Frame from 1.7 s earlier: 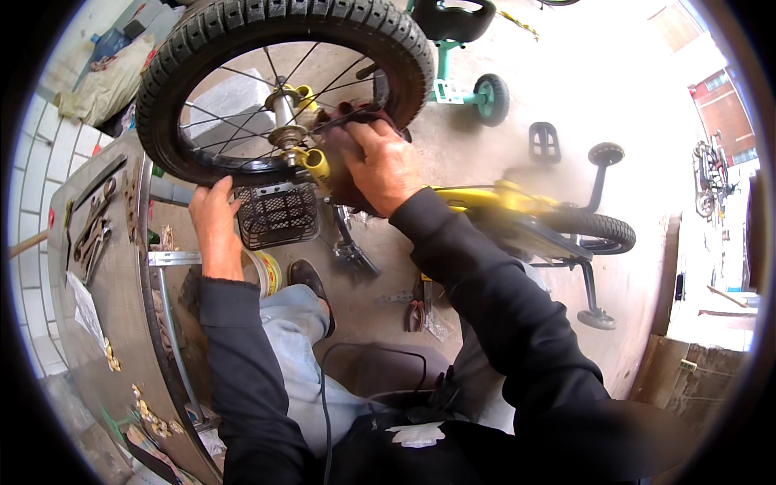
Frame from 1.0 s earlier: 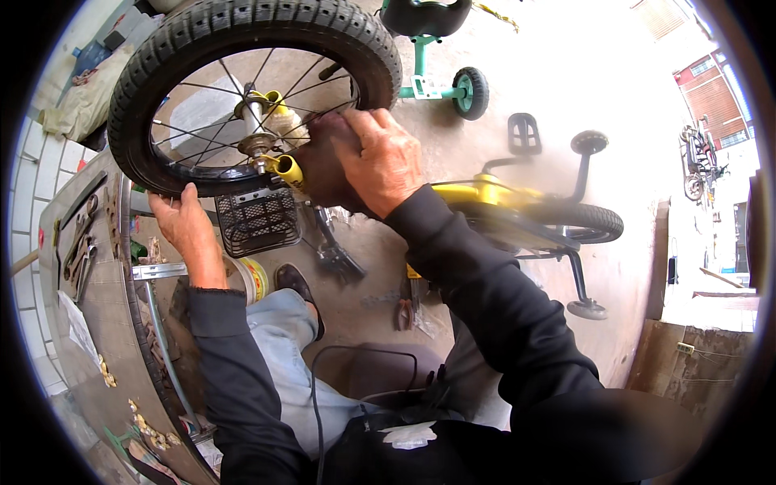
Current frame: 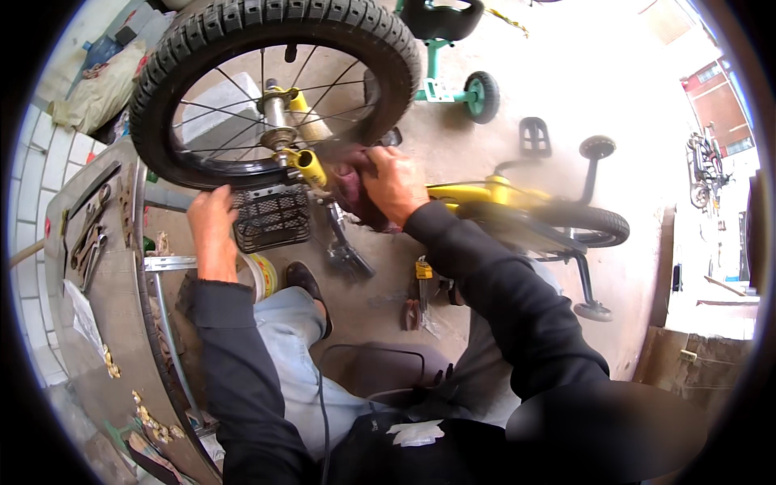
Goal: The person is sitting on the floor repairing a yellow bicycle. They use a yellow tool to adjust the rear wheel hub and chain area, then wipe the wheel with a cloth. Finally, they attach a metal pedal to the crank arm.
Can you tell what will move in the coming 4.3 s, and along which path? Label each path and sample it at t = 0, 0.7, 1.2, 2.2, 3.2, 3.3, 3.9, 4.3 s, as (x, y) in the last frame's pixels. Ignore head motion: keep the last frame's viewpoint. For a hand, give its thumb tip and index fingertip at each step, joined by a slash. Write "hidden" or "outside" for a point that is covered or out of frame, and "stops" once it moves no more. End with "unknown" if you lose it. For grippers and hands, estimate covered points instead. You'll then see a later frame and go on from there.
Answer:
maroon cloth: (354, 188) (341, 135) (337, 131) (318, 158) (314, 144) (316, 160) (376, 139) (363, 134)
yellow bicycle's spoked front wheel: (276, 112) (277, 110) (287, 108) (247, 115) (234, 114) stops
left hand: (224, 184)/(225, 183) (230, 180)/(231, 179) (237, 179)/(239, 179) (197, 181)/(191, 178) (187, 179)/(176, 171) (183, 181)/(172, 173) (191, 176)/(182, 176) (193, 173)/(180, 176)
right hand: (363, 168)/(366, 158) (370, 110)/(381, 86) (363, 110)/(364, 84) (337, 180)/(332, 166) (328, 157)/(328, 143) (341, 169)/(338, 159) (394, 128)/(401, 118) (390, 114)/(415, 94)

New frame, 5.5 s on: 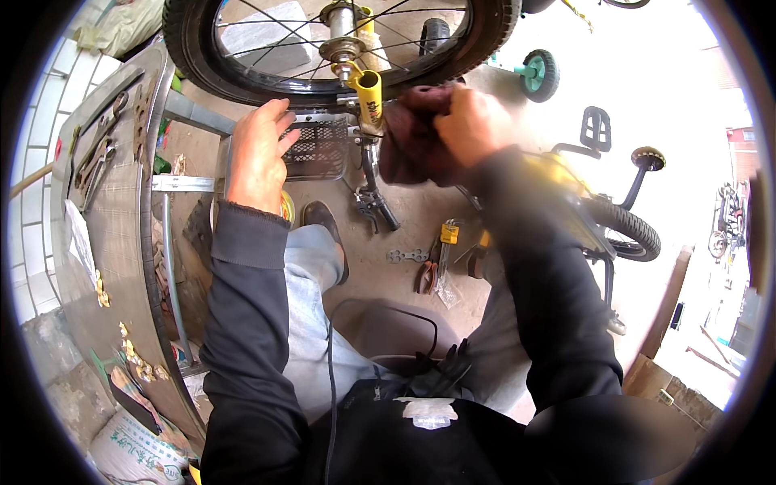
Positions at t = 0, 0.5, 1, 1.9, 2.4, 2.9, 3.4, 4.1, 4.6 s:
maroon cloth: (415, 136) (444, 110) (420, 104) (418, 134) (398, 153) (391, 203) (394, 229) (398, 175) (400, 134)
yellow bicycle's spoked front wheel: (343, 24) (346, 29) (362, 22) (360, 20) (358, 25) (359, 26) (352, 27) stops
left hand: (277, 98)/(282, 99) (268, 90)/(266, 91) (287, 93)/(290, 96) (273, 90)/(279, 92) (267, 91)/(269, 93) (270, 92)/(272, 95) (231, 93)/(221, 86) (236, 87)/(216, 74) (225, 93)/(215, 81)
right hand: (438, 115)/(449, 97) (474, 91)/(486, 78) (442, 81)/(458, 64) (418, 133)/(413, 107) (417, 144)/(409, 119) (411, 198)/(408, 182) (413, 223)/(411, 208) (414, 164)/(413, 148) (437, 112)/(440, 91)

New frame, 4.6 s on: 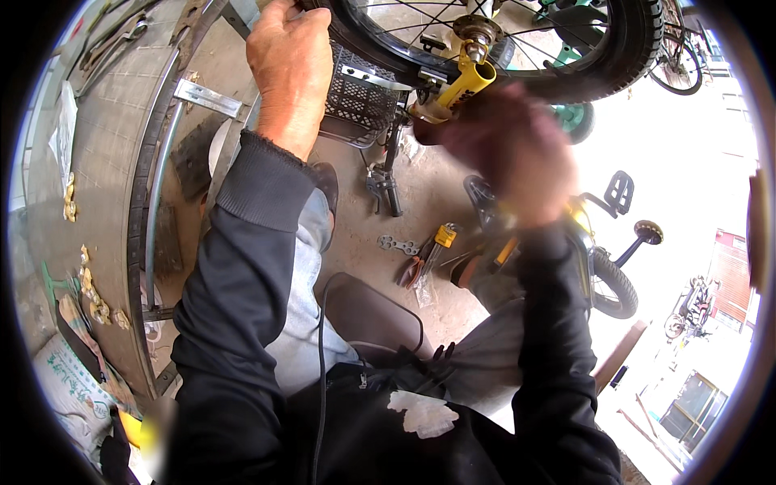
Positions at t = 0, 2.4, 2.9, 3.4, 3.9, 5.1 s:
maroon cloth: (485, 133) (371, 249) stops
yellow bicycle's spoked front wheel: (479, 12) hidden hidden hidden hidden (530, 97)
right hand: (517, 127)/(527, 110) (399, 269)/(399, 269) (391, 256)/(396, 253) (388, 245)/(400, 242) (386, 256)/(390, 251) (398, 252)/(399, 252)

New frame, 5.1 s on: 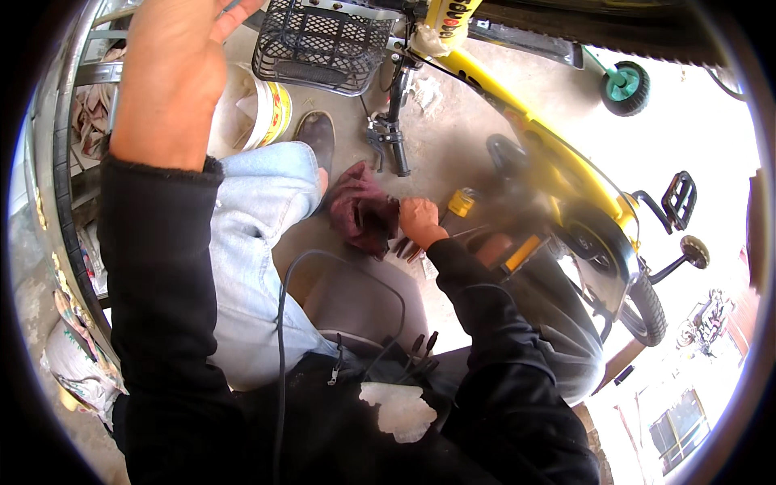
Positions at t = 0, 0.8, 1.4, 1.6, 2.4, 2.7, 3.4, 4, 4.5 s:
flat silver multi-hole wrench: hidden (404, 176) (429, 123) (432, 107) (431, 76) (425, 80) (413, 57) (355, 9) (371, 1)
yellow bicycle's spoked front wheel: (582, 18) hidden outside outside outside stops
left hand: outside outside outside outside outside outside (419, 75)/(422, 77) (356, 25)/(349, 38) (365, 8)/outside
right hand: (405, 214)/(407, 214) (405, 194)/(403, 173) (431, 149)/(432, 121) (430, 144)/(431, 114) (435, 99)/(429, 70) (432, 101)/(421, 73) (416, 126)/(431, 82) (398, 155)/(425, 90) (422, 151)/(453, 98)

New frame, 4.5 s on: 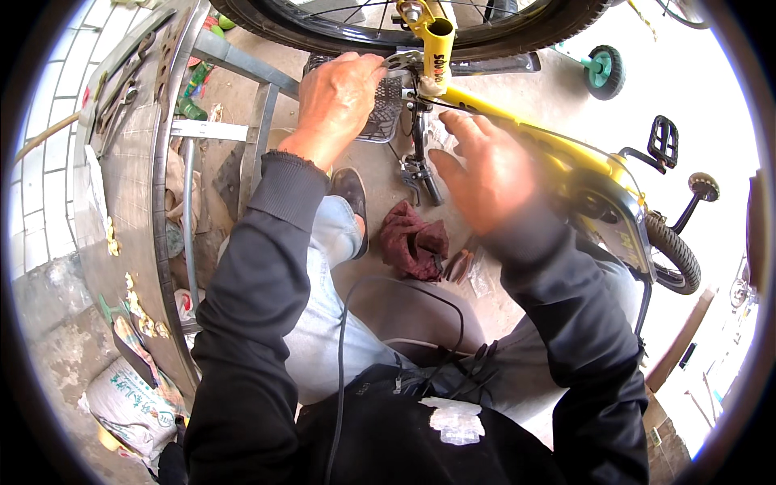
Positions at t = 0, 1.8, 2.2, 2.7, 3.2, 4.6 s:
flat silver multi-hole wrench: (382, 65) (401, 102) (414, 99) (419, 103) (369, 85) (375, 67)
left hand: (379, 71)/(378, 61) (409, 87)/(413, 102) (411, 85)/(426, 97) (405, 109)/(406, 93) (370, 94)/(362, 108) (377, 71)/(368, 89)
right hand: (441, 160)/(452, 120) (458, 159)/(462, 138) (430, 148)/(431, 159) (471, 136)/(473, 128) (485, 128)/(491, 103) (474, 145)/(481, 125)

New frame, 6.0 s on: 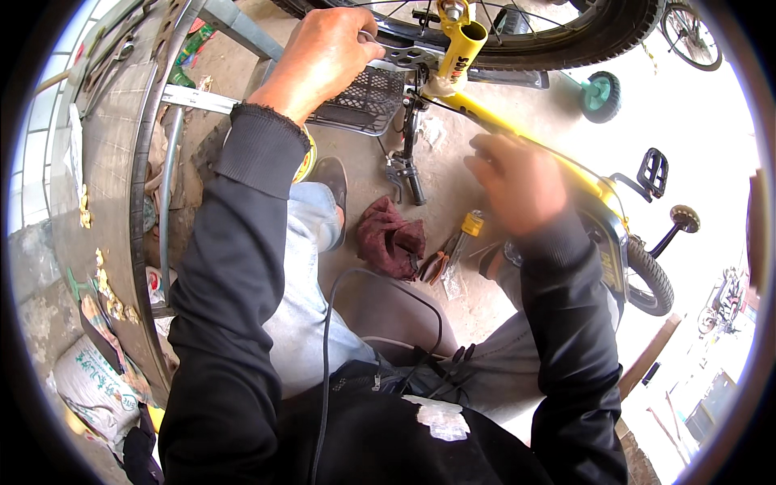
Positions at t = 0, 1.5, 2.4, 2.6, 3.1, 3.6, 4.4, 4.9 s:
yellow bicycle's spoked front wheel: (456, 6) (456, 6) (456, 6) outside outside outside outside outside
left hand: (379, 47)/(370, 31) (379, 51)/(342, 39) (382, 48)/(350, 45) (379, 50)/(350, 46) (381, 51)/(351, 48) (381, 50)/(353, 48) (378, 53)/(353, 49) (375, 36)/(363, 32)
right hand: (474, 165)/(481, 147) (459, 180)/(464, 160) (572, 49)/(582, 64) (555, 45)/(555, 49) (480, 84)/(486, 66) (456, 67)/(462, 54) stops

